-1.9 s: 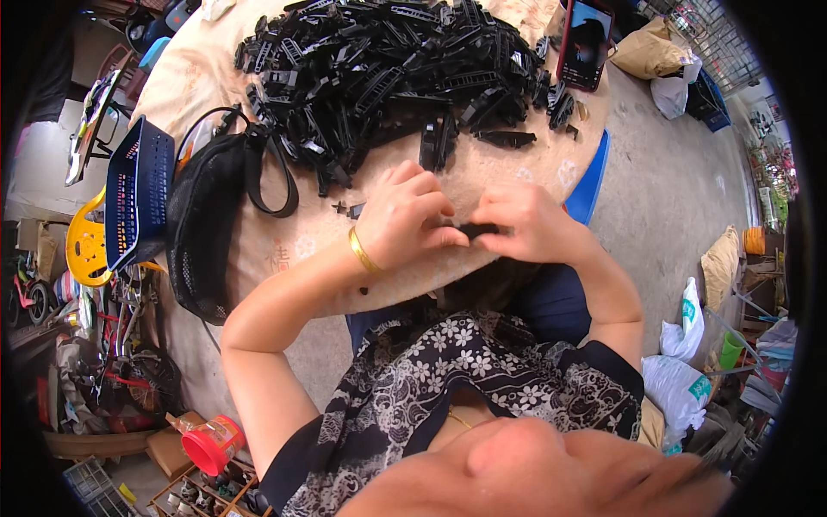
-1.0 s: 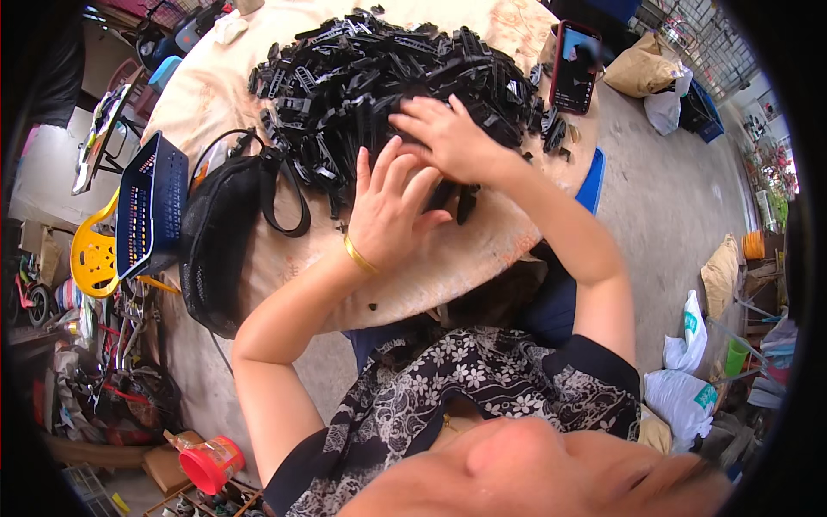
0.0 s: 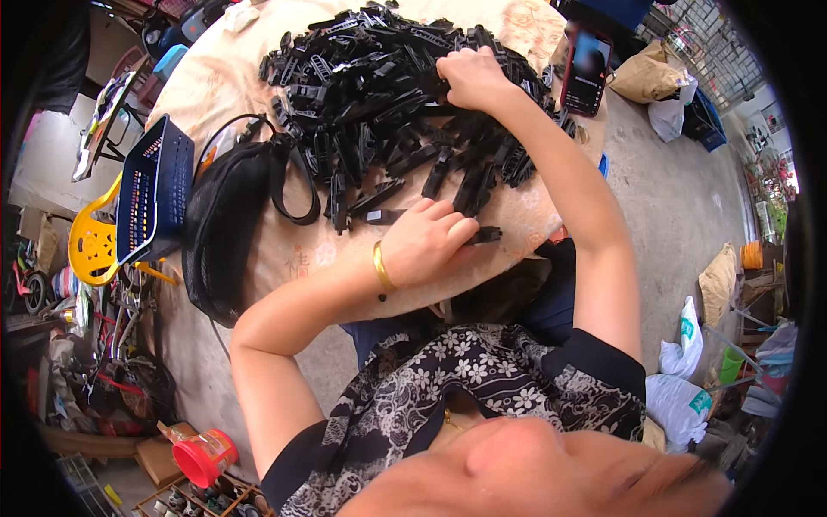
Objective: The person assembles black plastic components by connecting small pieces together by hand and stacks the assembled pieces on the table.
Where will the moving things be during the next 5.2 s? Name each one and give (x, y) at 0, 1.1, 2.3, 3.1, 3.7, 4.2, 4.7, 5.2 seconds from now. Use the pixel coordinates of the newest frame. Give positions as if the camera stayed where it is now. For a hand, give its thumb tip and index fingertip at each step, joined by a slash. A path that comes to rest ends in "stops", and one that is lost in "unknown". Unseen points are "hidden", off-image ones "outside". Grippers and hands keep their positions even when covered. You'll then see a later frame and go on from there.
long black plastic clip: (476, 237) (472, 239) (483, 261) (473, 269) stops
long black plastic clip: (467, 189) (467, 189) (467, 189) (466, 228) (468, 228) (466, 228) (471, 223) (461, 238)
left hand: (459, 247)/(470, 223) (458, 256)/(451, 239) (461, 274)/(455, 245) (462, 258)/(462, 230) (448, 243)/(457, 225) (444, 236)/(452, 215) (434, 234)/(434, 217) (446, 252)/(433, 223)
right hand: (453, 90)/(451, 82) (495, 189)/(485, 176) (490, 211)/(478, 190) (440, 204)/(434, 184) (442, 197)/(445, 179) (453, 213)/(465, 205) (475, 224)/(472, 205) (465, 243)/(466, 224)

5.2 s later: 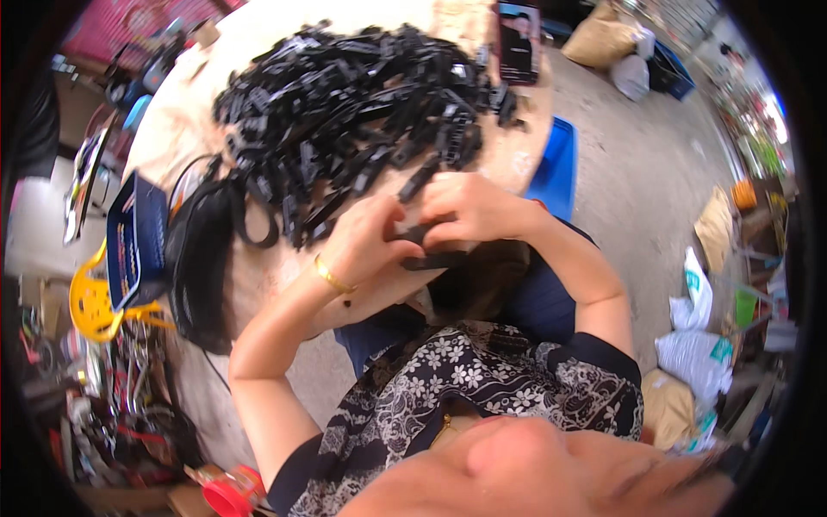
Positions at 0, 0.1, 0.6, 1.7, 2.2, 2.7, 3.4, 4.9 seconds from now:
long black plastic clip: hidden hidden hidden (407, 217) (412, 233) stops
long black plastic clip: (419, 178) (419, 178) (419, 178) (419, 178) (405, 202) (402, 204) (404, 219) (412, 224)
long black plastic clip: hidden hidden hidden (356, 169) (356, 169) (356, 169) (356, 169) (391, 194)
small black plastic cap: hidden hidden hidden hidden hidden (415, 168) (418, 213) hidden
left hand: (415, 252)/(396, 226) (417, 246)/(400, 223) (383, 192)/(373, 171) (408, 234)/(406, 221) (410, 214)/(399, 197) (399, 221)/(391, 209) (403, 225)/(390, 213) (381, 201)/(383, 186)
right hand: (431, 239)/(429, 220) (432, 223)/(431, 209) (354, 150)/(349, 127) (446, 216)/(434, 202) (433, 188)/(424, 173) (429, 178)/(416, 159) (432, 217)/(425, 205) (449, 190)/(433, 178)

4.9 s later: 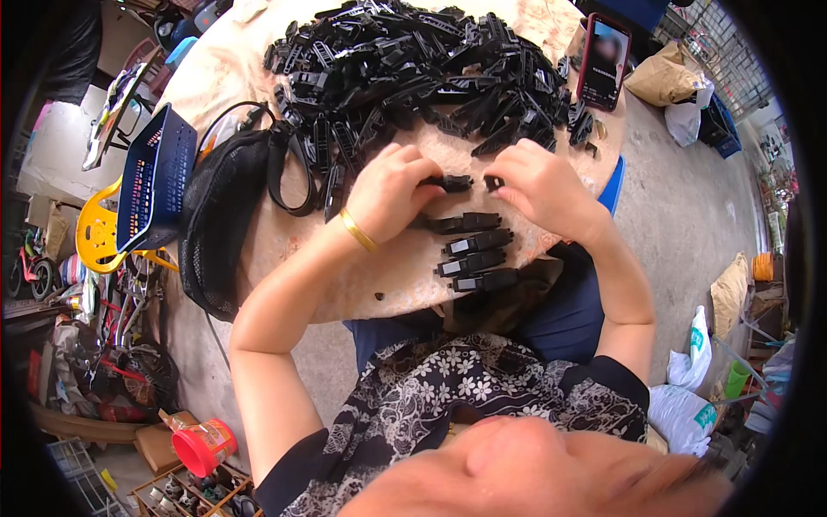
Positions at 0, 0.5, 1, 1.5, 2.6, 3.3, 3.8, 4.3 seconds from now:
long black plastic clip: (443, 184) (450, 192) (451, 195) (463, 193) (452, 203) (460, 240) stops
long black plastic clip: hidden hidden hidden hidden (406, 209) (440, 187) (451, 197) (448, 199)
small black plastic cap: (494, 182) (478, 184) (458, 193) hidden hidden hidden hidden hidden
small black plastic cap: hidden hidden hidden hidden (458, 186) (493, 201) (484, 182) (467, 191)
left hand: (430, 189)/(436, 174) (437, 206)/(429, 193) (441, 208)/(431, 190) (451, 207)/(442, 188) (396, 226)/(409, 203) (427, 201)/(428, 170) (435, 203)/(438, 183) (442, 209)/(438, 191)
right hand: (504, 195)/(491, 178) (494, 193)/(484, 172) (472, 199)/(463, 180) (517, 86)/(518, 81) (465, 189)/(451, 175) (494, 219)/(488, 190) (488, 199)/(482, 172) (476, 206)/(470, 186)

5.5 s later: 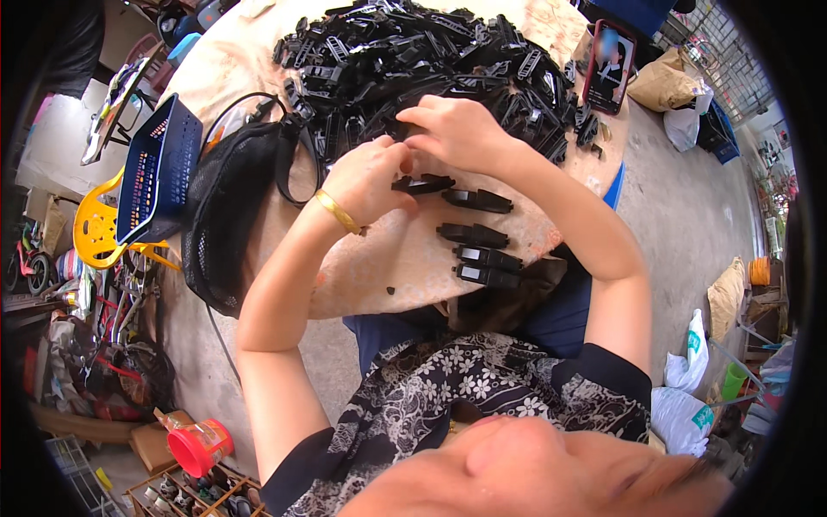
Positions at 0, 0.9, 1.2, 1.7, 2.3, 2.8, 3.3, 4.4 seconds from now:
long black plastic clip: (423, 184) (449, 182) (445, 173) (460, 203) (464, 200) (504, 226) (495, 229) (495, 229)
small black plastic cap: hidden (481, 203) (491, 194) (497, 169) (470, 198) hidden hidden hidden
left hand: (406, 205)/(401, 167) (434, 183)/(458, 166) (431, 180)/(455, 162) (457, 191)/(457, 169) (441, 210)/(437, 194) (475, 232)/(472, 215) (438, 177)/(450, 144) (455, 201)/(461, 189)
right hand: (411, 142)/(407, 119) (496, 203)/(478, 187) (500, 205)/(488, 182) (498, 184)/(494, 159) (480, 206)/(472, 187) (462, 102)/(467, 67) (497, 68)/(496, 58) (509, 186)/(502, 186)

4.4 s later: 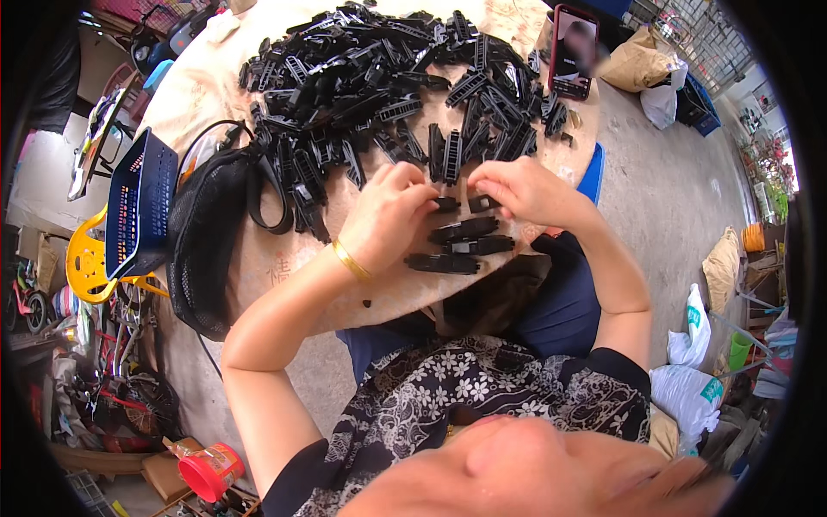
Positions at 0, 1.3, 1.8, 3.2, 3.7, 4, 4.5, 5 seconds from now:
long black plastic clip: (439, 204) (440, 204) (438, 210) (459, 230) stops
small black plastic cap: (482, 203) (456, 201) hidden hidden hidden hidden hidden hidden
left hand: (427, 207)/(432, 195) (428, 214)/(428, 198) (430, 225)/(418, 211) (428, 202)/(429, 192) (429, 205)/(432, 196) (430, 202)/(432, 194) (432, 201)/(435, 193) (432, 198)/(428, 190)
right hand: (481, 186)/(474, 187) (470, 211)/(461, 189) (458, 215)/(452, 198) (494, 34)/(491, 30) (461, 77)/(459, 71) (427, 78)/(427, 53) (446, 55)/(440, 31) (454, 56)/(452, 47)

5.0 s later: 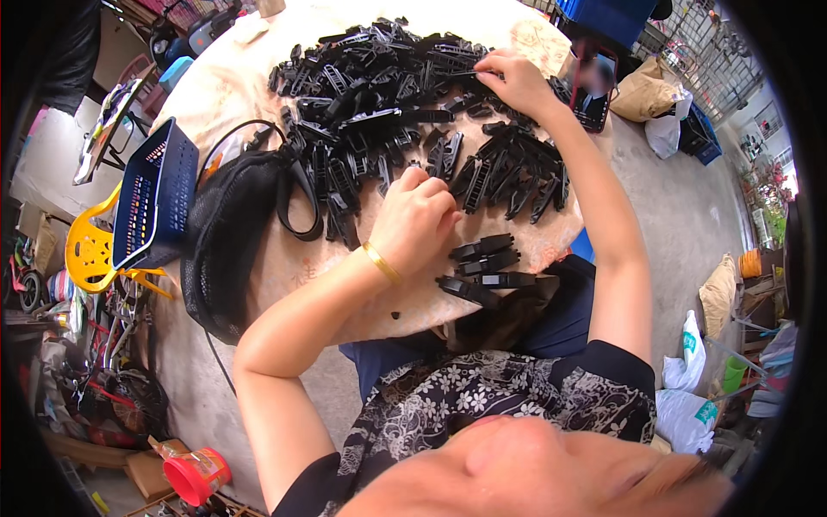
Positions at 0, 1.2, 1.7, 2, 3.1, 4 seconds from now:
long black plastic clip: hidden (460, 221) (463, 245) (472, 254) hidden hidden
small black plastic cap: hidden (504, 207) (496, 235) (499, 248) hidden hidden
left hand: (450, 217)/(448, 210) (446, 234)/(452, 215) (454, 257)/(463, 236) (457, 263)/(461, 247) (411, 196)/(396, 171) (437, 234)/(441, 214)
right hand: (476, 83)/(474, 74) (499, 224)/(494, 194) (496, 247)/(497, 222) (509, 257)/(508, 239) (507, 263)/(503, 247) (429, 133)/(427, 123)

